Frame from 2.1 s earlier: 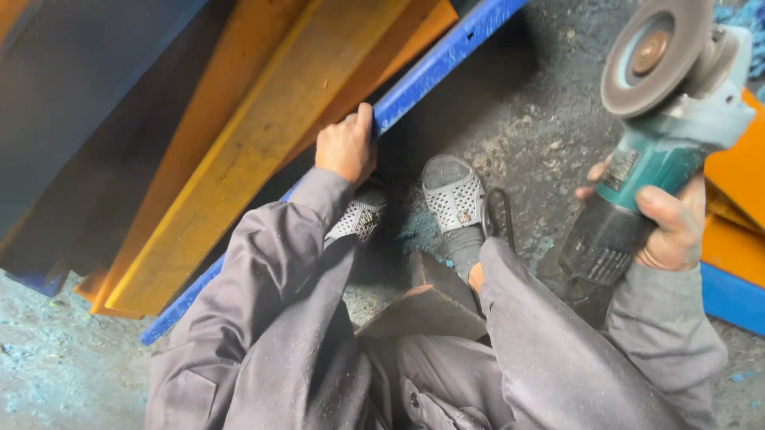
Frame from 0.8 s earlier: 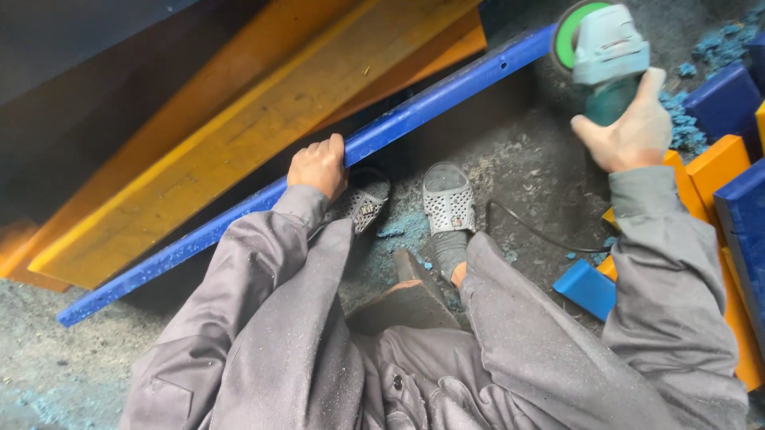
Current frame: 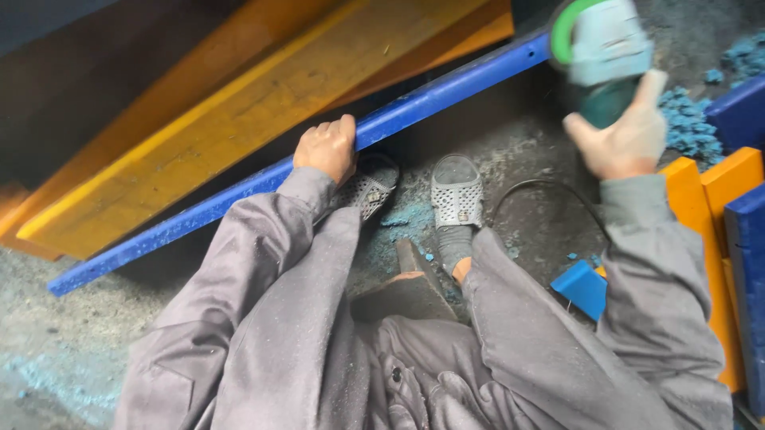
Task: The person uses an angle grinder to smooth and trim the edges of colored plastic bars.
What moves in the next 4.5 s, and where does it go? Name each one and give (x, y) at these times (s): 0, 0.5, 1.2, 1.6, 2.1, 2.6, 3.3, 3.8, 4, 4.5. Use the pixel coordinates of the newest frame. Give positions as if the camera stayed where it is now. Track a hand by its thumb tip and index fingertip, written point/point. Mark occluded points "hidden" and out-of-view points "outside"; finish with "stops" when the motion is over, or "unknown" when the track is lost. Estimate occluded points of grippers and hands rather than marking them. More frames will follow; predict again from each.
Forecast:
teal angle grinder: (611, 84) (466, 150) (587, 85) (473, 119) (641, 48) (472, 98) (610, 15) (625, 40) (675, 109) (666, 161)
long dark blue plastic bar: (359, 134) (360, 134) (353, 131) (351, 124) (349, 128) (347, 123) (345, 121) (349, 119) (378, 109) (450, 82)
left hand: (351, 144)/(346, 133) (354, 149)/(347, 136) (341, 147)/(335, 135) (344, 143)/(335, 128) (345, 144)/(334, 127) (347, 139)/(333, 123) (347, 134)/(334, 119) (344, 137)/(330, 117) (332, 159)/(326, 123) (424, 114)/(425, 87)
right hand: (573, 119)/(636, 87) (457, 180)/(487, 124) (551, 119)/(613, 81) (471, 149)/(495, 87) (605, 92)/(671, 51) (484, 134)/(499, 71) (582, 54)/(642, 3) (595, 68)/(641, 26) (640, 134)/(688, 98) (629, 186)/(676, 154)

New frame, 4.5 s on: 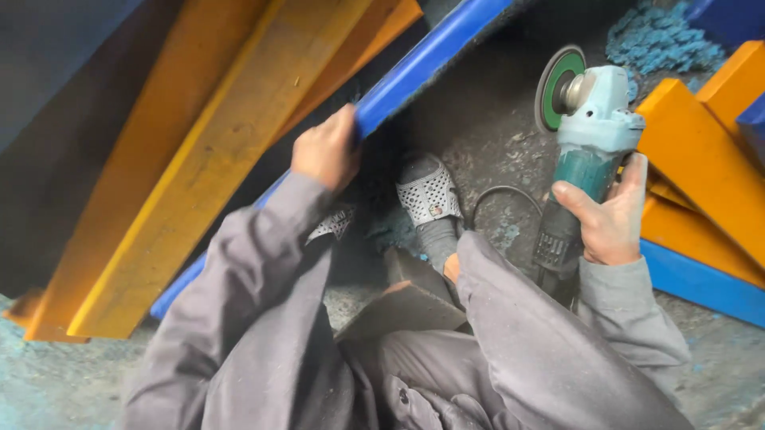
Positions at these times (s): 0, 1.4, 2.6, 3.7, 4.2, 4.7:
teal angle grinder: (589, 161) outside (649, 3) (627, 21) (484, 119) outside
long dark blue plastic bar: (377, 107) (403, 97) (399, 97) (404, 90) (393, 99) (389, 86)
left hand: (358, 140)/(352, 116) (308, 202)/(292, 185) (308, 199)/(290, 182) (304, 197)/(290, 184) (312, 197)/(294, 185) (291, 209)/(273, 176)
right hand: (555, 191)/(601, 152) (606, 51)/outside (606, 55)/outside (596, 67)/(668, 5) (476, 148)/(506, 88) (609, 38)/outside

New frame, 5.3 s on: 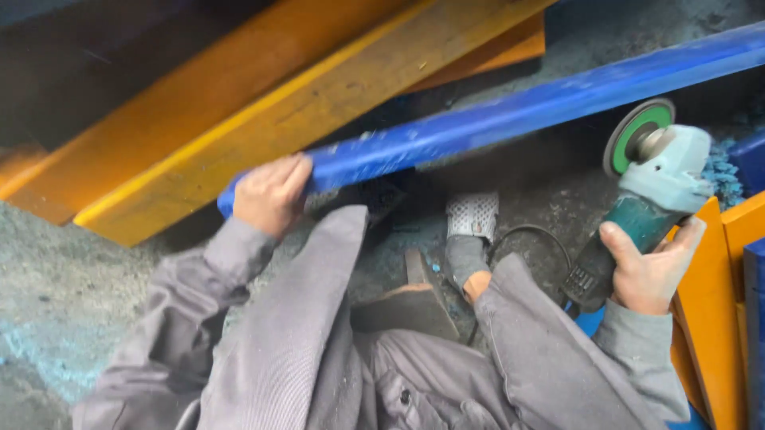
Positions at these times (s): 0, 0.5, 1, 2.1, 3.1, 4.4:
teal angle grinder: (648, 209) (620, 183) (669, 178) (419, 176) (531, 161) (409, 190)
long dark blue plastic bar: (520, 112) (518, 82) (525, 69) (471, 103) (427, 119) (457, 108)
left hand: (299, 186)/(308, 160) (270, 119)/(258, 107) (274, 105)/(257, 92) (277, 143)/(273, 116) (284, 139)/(263, 117) (274, 141)/(261, 121)
right hand: (603, 226)/(673, 200) (571, 206)/(643, 177) (620, 212)/(710, 179) (402, 210)/(437, 159) (498, 183)/(557, 155) (389, 213)/(433, 171)

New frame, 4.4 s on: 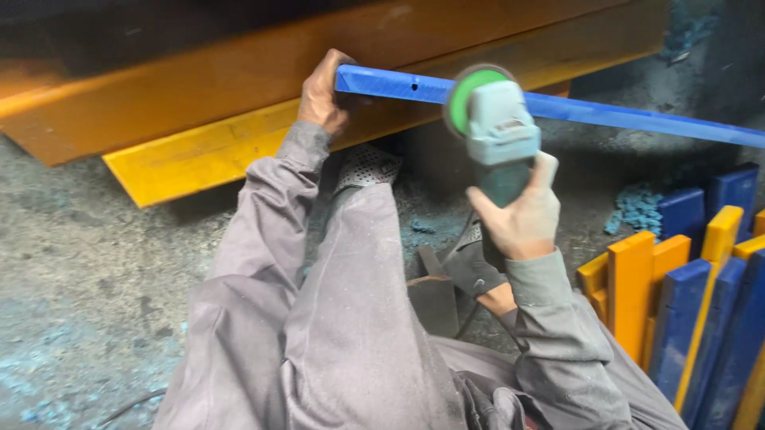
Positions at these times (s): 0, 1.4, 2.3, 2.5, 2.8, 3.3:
teal angle grinder: (502, 167) (513, 158) outside outside outside outside
long dark blue plastic bar: (550, 107) (618, 130) (582, 120) (564, 114) (601, 139) (619, 117)
left hand: (351, 97)/(355, 71) (358, 86)/(375, 61) (394, 60)/(417, 31) (381, 64)/(398, 39) (436, 92)/(440, 75) (528, 98)/(538, 71)
right hand: (474, 186)/(530, 153) (485, 190)/(539, 149) outside outside outside outside/(747, 333)

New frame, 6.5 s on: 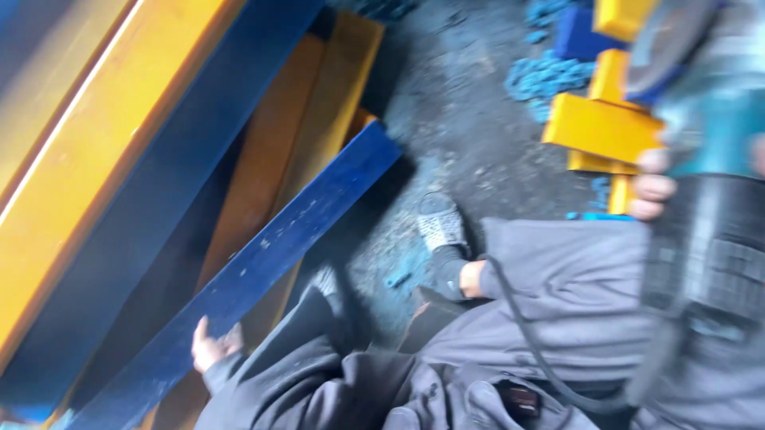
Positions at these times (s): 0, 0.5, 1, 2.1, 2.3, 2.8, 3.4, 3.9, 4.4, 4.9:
teal angle grinder: (711, 149) (657, 207) hidden (443, 145) (442, 144) (437, 146) (427, 133) (422, 130) (434, 131) (431, 133)
long dark blue plastic bar: (245, 284) (235, 297) (277, 259) (272, 246) (270, 247) stops
left hand: (224, 326)/(203, 328) (304, 271)/(271, 223) (283, 276)/(265, 266) (276, 264)/(255, 259) (272, 264)/(254, 260) (273, 265)/(254, 261) (273, 264)/(253, 259) (271, 271)/(249, 267) (274, 270)/(252, 267) (277, 274)/(253, 269)
right hand: (731, 150)/(661, 150) (670, 194)/(641, 211) unknown

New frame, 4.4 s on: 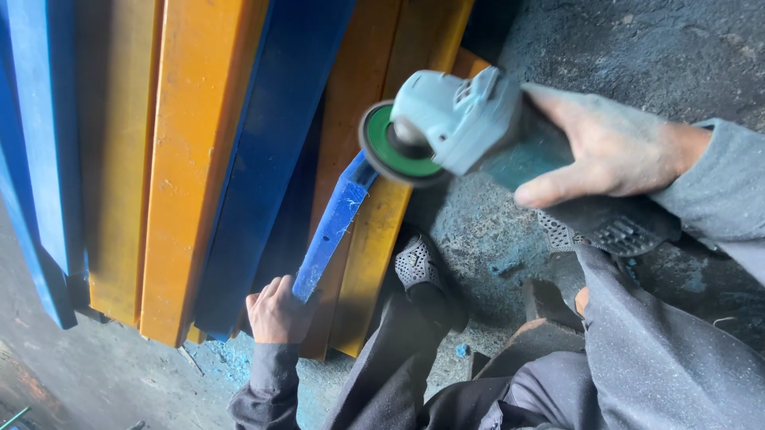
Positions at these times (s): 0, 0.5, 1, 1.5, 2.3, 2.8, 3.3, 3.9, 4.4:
teal angle grinder: (512, 148) (510, 143) (524, 140) (707, 199) (492, 213) (577, 95) (493, 206) (654, 113) (479, 229)
long dark blue plastic bar: (313, 270) (313, 272) (316, 270) (385, 231) (407, 213) (398, 227) (406, 213) (407, 220) (413, 211)
left hand: (319, 293)/(295, 295) (322, 298)/(296, 297) (323, 295)/(298, 298) (407, 230)/(395, 214) (408, 217)/(400, 208) (411, 214)/(404, 209) (415, 213)/(407, 206) stops
right hand: (524, 202)/(496, 116) (514, 191)/(488, 119) (525, 187)/(514, 121) (671, 256)/(685, 183) (497, 251)/(503, 186) (572, 149)/(615, 68) (500, 235)/(513, 166) (628, 165)/(700, 96) (489, 264)/(489, 199)

